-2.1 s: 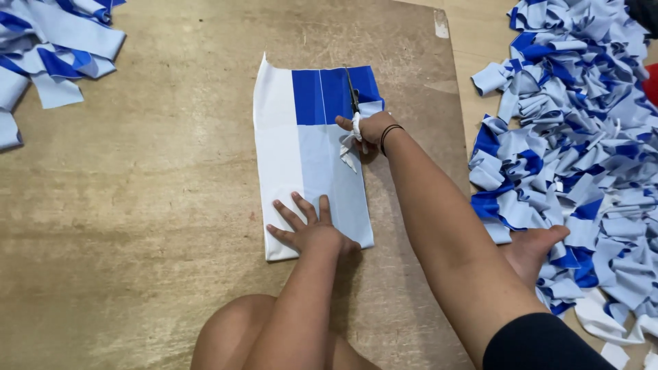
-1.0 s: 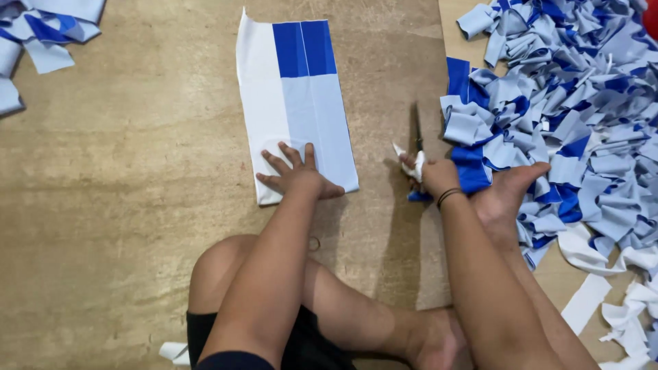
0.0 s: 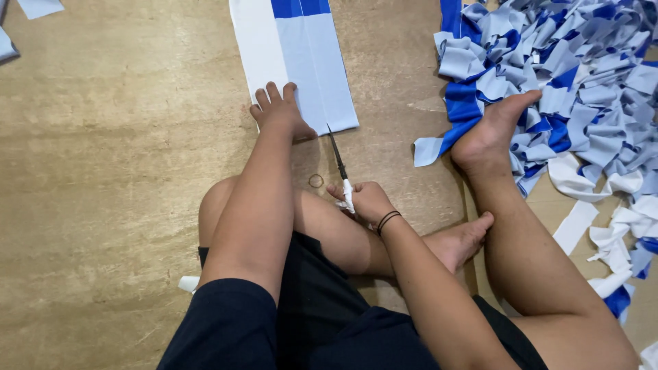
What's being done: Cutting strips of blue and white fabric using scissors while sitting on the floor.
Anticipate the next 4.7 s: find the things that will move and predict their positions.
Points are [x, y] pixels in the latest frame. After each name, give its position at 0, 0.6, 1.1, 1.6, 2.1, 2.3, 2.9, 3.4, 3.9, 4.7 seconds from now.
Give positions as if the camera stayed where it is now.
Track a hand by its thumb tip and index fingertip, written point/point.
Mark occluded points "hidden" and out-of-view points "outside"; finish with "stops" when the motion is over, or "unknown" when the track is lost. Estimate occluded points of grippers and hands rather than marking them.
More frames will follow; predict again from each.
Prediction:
white-handled scissors: [343, 177] [336, 160] [333, 147] [330, 129] [330, 109] [325, 100] [317, 80] [315, 68] [313, 47] [302, 29]
right hand: [329, 188]/[343, 206] [319, 172]/[335, 191] [315, 160]/[332, 177] [312, 139]/[329, 156] [309, 120]/[330, 136] [306, 111]/[328, 130] [298, 95]/[322, 115] [294, 74]/[315, 94] [292, 63]/[316, 82] [281, 35]/[302, 52]

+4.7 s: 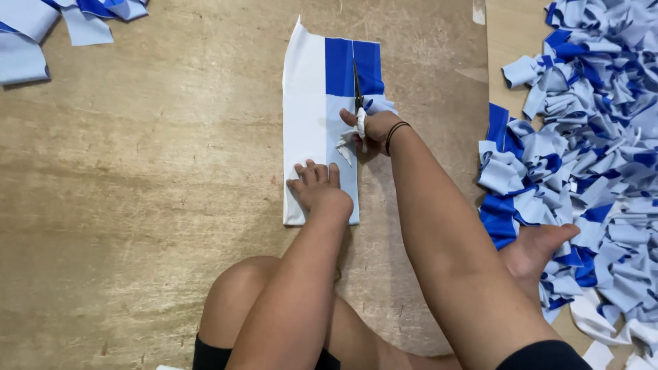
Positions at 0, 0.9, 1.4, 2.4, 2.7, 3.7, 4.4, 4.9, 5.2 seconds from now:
white-handled scissors: [359, 105] [359, 71] [475, 157] [426, 296] [396, 304] [360, 290] [363, 262] [365, 240] [364, 228]
two-tone blue fabric strip: [374, 87] [373, 61] [506, 148] [537, 212] stops
left hand: [337, 214]/[332, 159] [350, 217]/[333, 159] [339, 217]/[331, 162] [371, 292]/[340, 233] [344, 261]/[326, 219] [338, 247]/[327, 198] [343, 248]/[330, 198] [352, 256]/[331, 205] [350, 250]/[331, 204]
right hand: [339, 108]/[352, 124] [336, 78]/[357, 101] [460, 148]/[456, 166] [413, 315]/[431, 315] [380, 328]/[396, 336] [341, 312]/[352, 327] [342, 283]/[352, 301] [346, 253]/[354, 268] [345, 238]/[360, 258]

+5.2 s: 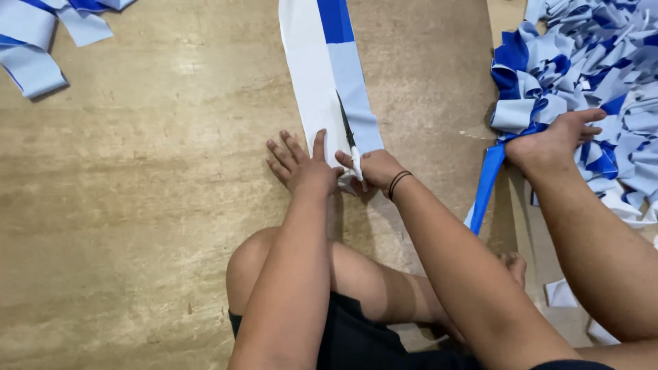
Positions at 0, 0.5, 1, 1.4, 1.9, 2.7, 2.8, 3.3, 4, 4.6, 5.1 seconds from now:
white-handled scissors: [352, 144] [347, 128] [344, 100] [344, 90] [337, 68] [332, 38] [332, 37] [316, 64] [361, 188] outside outside
folded white and blue fabric piece: [323, 77] [323, 77] [323, 77] [323, 77] [323, 77] [323, 77] [323, 77] [322, 106] [343, 173] outside outside
left hand: [343, 166]/[320, 129] [332, 169]/[321, 134] [336, 173]/[320, 132] [342, 175]/[324, 136] [339, 177]/[321, 136] [338, 186]/[320, 137] [343, 185]/[320, 138] [319, 160]/[314, 146] [350, 218]/[349, 197] outside outside
right hand: [335, 154]/[354, 172] [329, 141]/[347, 158] [326, 112]/[345, 131] [325, 103]/[344, 121] [319, 76]/[338, 96] [312, 48]/[334, 67] [311, 44]/[333, 63] [309, 91]/[334, 95] [355, 212]/[351, 220] outside outside/[597, 343]

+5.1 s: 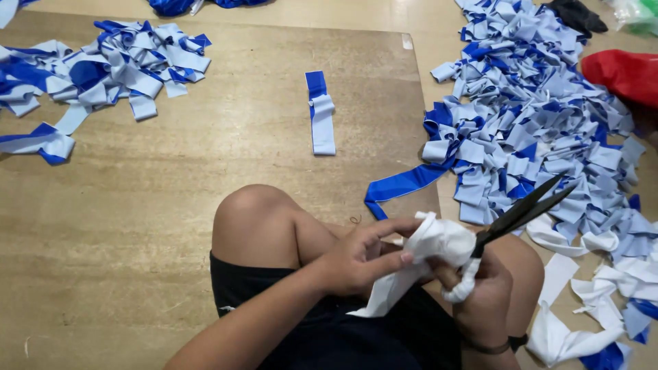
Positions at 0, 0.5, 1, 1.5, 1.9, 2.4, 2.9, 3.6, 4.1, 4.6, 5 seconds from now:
white-handled scissors: [481, 242] [601, 151] [368, 164] [364, 147] [363, 153] [363, 153] [363, 153] [363, 153] [360, 161] [367, 148] [373, 134]
folded white and blue fabric piece: [427, 252] [560, 123] [555, 121] stops
long two-tone blue fabric strip: [399, 185] [399, 185] [399, 185] [399, 185] [399, 185] [370, 190] [427, 156] [438, 135] stops
two-tone blue fabric strip: [321, 112] [321, 112] [308, 115] [309, 127] [408, 145] [405, 162] [466, 130] hidden hidden hidden hidden
left hand: [406, 255]/[423, 226] [333, 152]/[322, 140] [317, 166]/[313, 154] [336, 160]/[329, 159] [354, 158]/[351, 147] [363, 190]/[367, 162] [361, 188]/[363, 163] [364, 209]/[366, 175] [328, 191]/[347, 168] [256, 132]/[249, 115] [254, 133]/[249, 112]
right hand: [435, 261]/[446, 237] [556, 163]/[559, 163] [372, 178]/[375, 181] [359, 177]/[368, 155] [433, 126]/[426, 120] [395, 194]/[393, 176] [458, 134]/[467, 130] [396, 164]/[402, 150] [366, 180]/[367, 171] [306, 126]/[312, 122] [271, 33]/[275, 27]

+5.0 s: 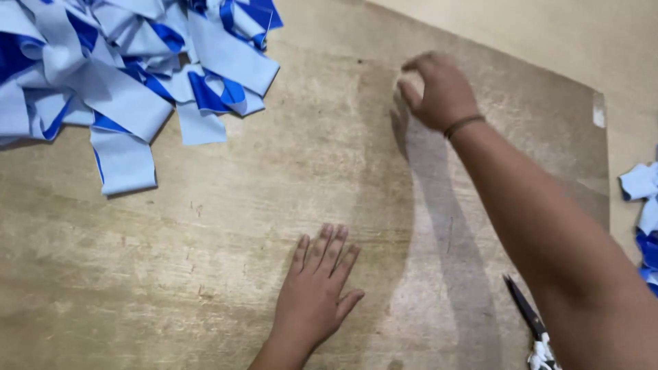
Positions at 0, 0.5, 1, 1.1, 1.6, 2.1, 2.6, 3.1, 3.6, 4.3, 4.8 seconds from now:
blue pinstriped fabric sheet: outside outside [365, 0] [366, 4] [345, 74] [423, 282] [454, 297] [397, 191] [273, 287] [266, 259] [211, 312]
bundle of blue and white fabric: hidden hidden hidden hidden outside [374, 94] [344, 80] [283, 366] outside outside outside
right hand: [402, 86]/[408, 72] [376, 32]/[382, 4] [405, 5]/[406, 9] [399, 11]/[407, 13] [385, 178]/[405, 182] outside [456, 362]/outside [373, 347]/[389, 275] [368, 335]/[381, 263] [263, 321]/[246, 285] outside/[194, 367]

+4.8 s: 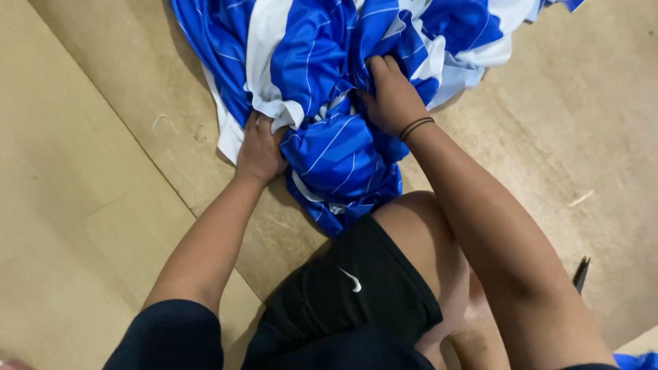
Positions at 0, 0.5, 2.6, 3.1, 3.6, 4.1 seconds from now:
blue pinstriped fabric sheet: [401, 46] [620, 148] hidden [489, 210] [558, 183] [498, 163]
bundle of blue and white fabric: [288, 87] [286, 102] [304, 126] stops
right hand: [361, 94]/[368, 65] outside unknown

